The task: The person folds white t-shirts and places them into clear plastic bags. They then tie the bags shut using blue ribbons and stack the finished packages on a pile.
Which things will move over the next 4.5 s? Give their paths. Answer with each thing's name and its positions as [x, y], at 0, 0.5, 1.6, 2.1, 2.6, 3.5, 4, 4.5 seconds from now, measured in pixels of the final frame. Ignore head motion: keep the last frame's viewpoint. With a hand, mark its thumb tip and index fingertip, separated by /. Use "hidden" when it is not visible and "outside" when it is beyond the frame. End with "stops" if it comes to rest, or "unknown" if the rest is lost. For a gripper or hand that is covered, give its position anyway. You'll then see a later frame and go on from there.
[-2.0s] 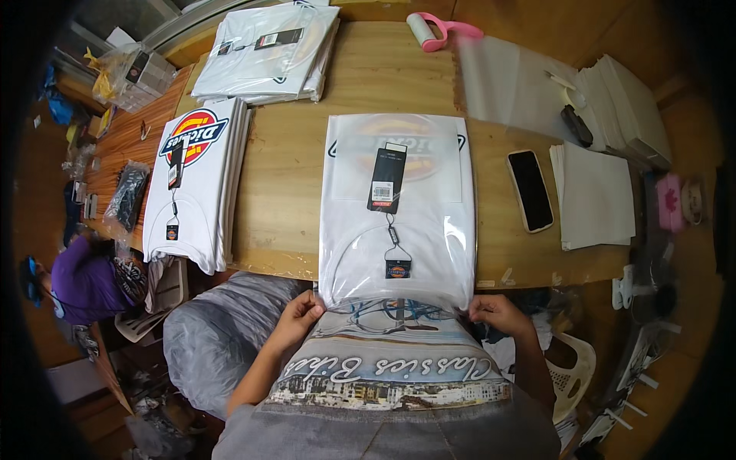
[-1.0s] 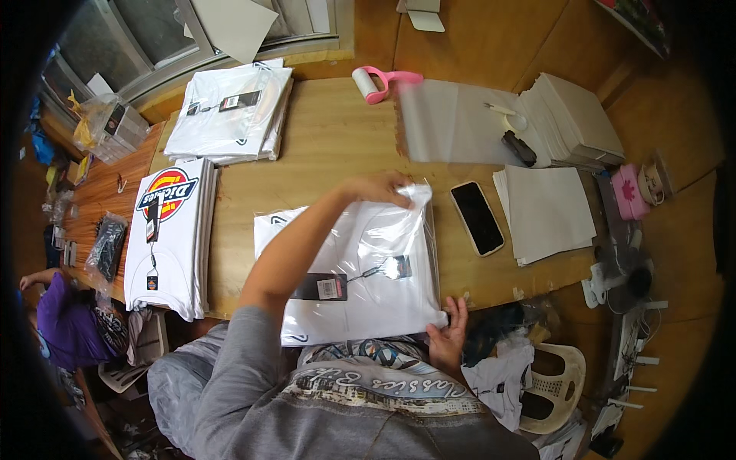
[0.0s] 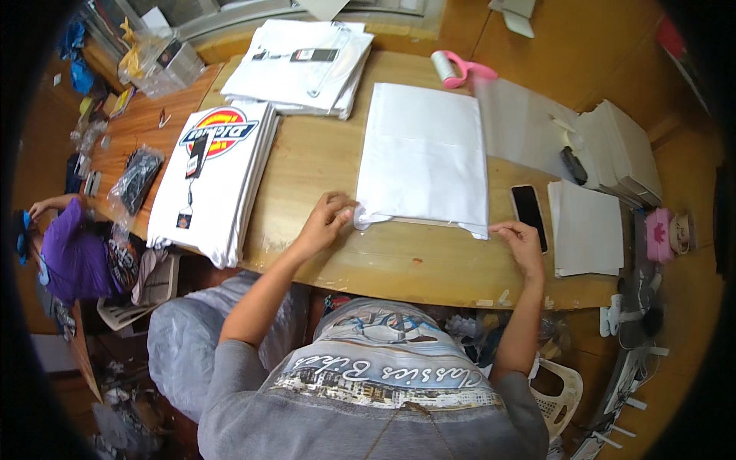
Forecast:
white t-shirt in clear plastic bag: [423, 159] [417, 168] [424, 174] [428, 172] [426, 172] [415, 164] [395, 153] [405, 203]
left hand: [350, 208]/[352, 196] [348, 232]/[338, 213] [340, 263]/[352, 250] [350, 267]/[350, 258] [344, 223]/[341, 229] [366, 246]/[365, 215] [375, 210]/[373, 191] [364, 128]/[345, 124]
right hand: [501, 225]/[497, 224] [359, 266]/[361, 254] [556, 340]/[559, 338] [482, 276]/[477, 259] [489, 238]/[489, 239] [432, 251]/[440, 215] [494, 221]/[488, 198] [492, 150]/[501, 131]

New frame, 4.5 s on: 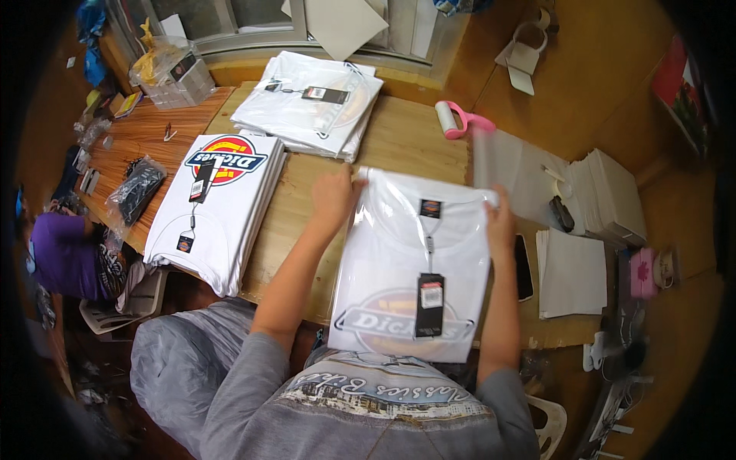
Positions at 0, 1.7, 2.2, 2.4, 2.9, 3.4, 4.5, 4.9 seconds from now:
white t-shirt in clear plastic bag: [414, 264] [383, 232] [378, 310] [378, 310] hidden hidden hidden hidden
stack of bagged white t-shirts: [311, 97] [309, 91] [406, 166] [408, 238] [409, 250] [412, 261] hidden hidden
stack of bagged white t-shirts: hidden [308, 150] [308, 150] [308, 150] [302, 118] [374, 134] [392, 215] [401, 219]
left hand: [368, 178]/[350, 172] [294, 106]/[276, 109] [337, 169]/[324, 148] [364, 228]/[355, 213] [308, 129]/[306, 137] [310, 138]/[317, 133] [308, 222]/[299, 196] [323, 197]/[302, 184]
right hand: [485, 205]/[495, 187] [428, 211]/[441, 194] [514, 214]/[490, 201] [487, 261]/[479, 235] [463, 301]/[473, 279] [486, 276]/[479, 265] [459, 268]/[497, 227] [445, 232]/[466, 218]

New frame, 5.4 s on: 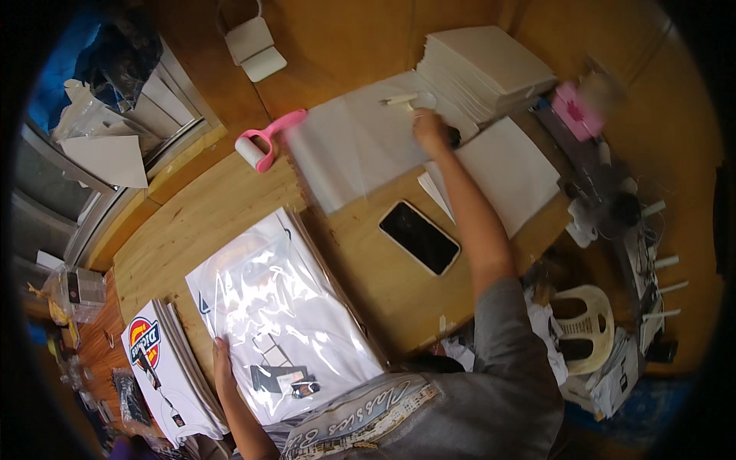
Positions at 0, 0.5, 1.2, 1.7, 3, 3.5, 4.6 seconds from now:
stack of bagged white t-shirts: [282, 316] [278, 330] [273, 320] [275, 310] [324, 365] stops
small white thread snips: [400, 100] [400, 99] [376, 89] [434, 82] [523, 332] [593, 355] [611, 336]
blue fabric ribbon: [498, 315] [498, 315] [498, 315] [498, 315] [498, 315] [536, 316] [497, 346]
left hand: [218, 336]/[222, 333] [218, 346]/[218, 343] [216, 339]/[215, 338] [217, 331]/[214, 328] [382, 424]/[378, 409] [556, 369]/[559, 352] [325, 394]/[324, 396]
right hand: [410, 125]/[411, 122] [422, 93]/[424, 94] [387, 95]/[384, 91] [442, 81]/[442, 83] [511, 334]/[513, 332] [582, 364]/[582, 354] [606, 326]/[606, 324]

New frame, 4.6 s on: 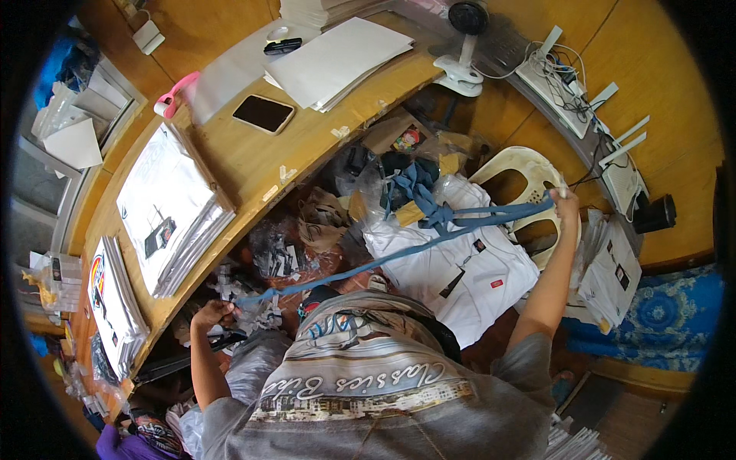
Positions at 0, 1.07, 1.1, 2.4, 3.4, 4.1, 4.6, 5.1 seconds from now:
small white thread snips: [562, 192] [414, 194] [414, 195] [440, 219] [393, 204] [396, 253] [385, 255] [390, 202]
blue fabric ribbon: [425, 242] [397, 234] [397, 235] [290, 227] [396, 235] [378, 237] [372, 239] [355, 217]
left hand: [233, 305]/[236, 310] [374, 194]/[402, 215] [374, 194]/[403, 215] [133, 224]/[148, 233] [383, 237]/[382, 235] [372, 249]/[384, 232] [373, 257]/[385, 232] [339, 227]/[349, 201]
right hand: [551, 183]/[552, 184] [400, 213]/[399, 211] [399, 215]/[399, 212] [435, 240]/[431, 235] [388, 213]/[386, 200] [390, 244]/[382, 257] [383, 245]/[377, 257] [369, 215]/[365, 209]

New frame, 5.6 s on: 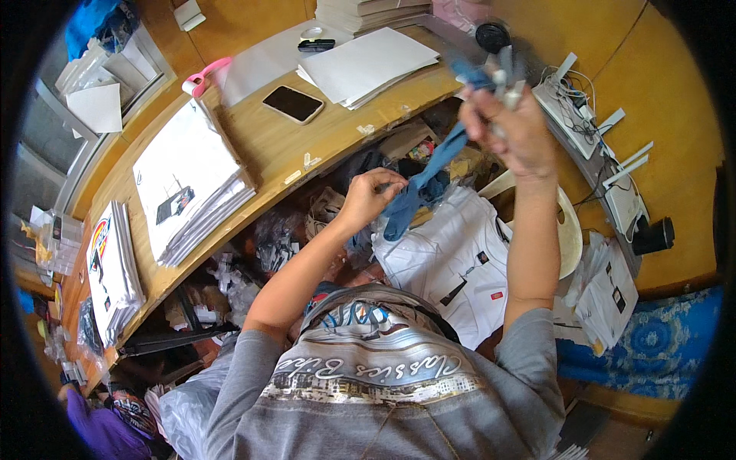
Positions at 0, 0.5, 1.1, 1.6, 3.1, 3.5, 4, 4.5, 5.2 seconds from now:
small white thread snips: [511, 97] [609, 111] [682, 166] [618, 113] [415, 238] [406, 235] [409, 234] [411, 228] [444, 131]
blue fabric ribbon: [428, 172] [514, 156] [502, 169] [545, 172] [386, 211] [384, 213] [387, 212] [390, 211] [407, 162]
left hand: [403, 189]/[407, 178] [447, 206]/[440, 209] [344, 199]/[340, 196] [392, 184]/[397, 154] [391, 210]/[399, 209] [391, 215]/[396, 208] [392, 218]/[390, 217] [388, 215]/[385, 215] [406, 128]/[401, 106]
right hand: [469, 93]/[459, 96] [594, 92]/[580, 89] [666, 155]/[669, 152] [614, 106]/[604, 92] [407, 220]/[394, 230] [400, 218]/[391, 233] [402, 218]/[392, 230] [411, 209]/[399, 221] [412, 131]/[409, 134]

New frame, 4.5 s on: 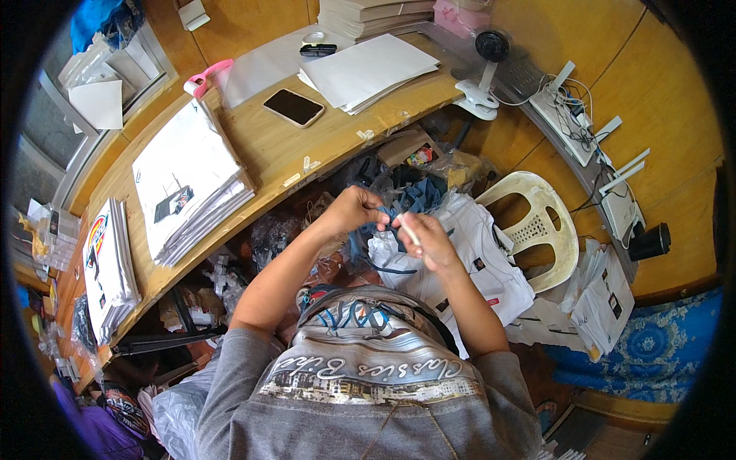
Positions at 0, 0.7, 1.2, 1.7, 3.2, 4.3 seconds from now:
small white thread snips: [409, 232] [445, 136] hidden hidden [637, 55] [399, 180]
blue fabric ribbon: [389, 215] [408, 166] [531, 118] [591, 125] [499, 128] [344, 173]
left hand: [387, 220]/[384, 220] [408, 132]/[403, 110] [412, 192]/[414, 190] [377, 207]/[382, 204] [388, 164]/[384, 184] [342, 140]/[349, 144]
right hand: [410, 214]/[398, 226] [414, 136]/[410, 139] [674, 53]/[664, 36] unknown

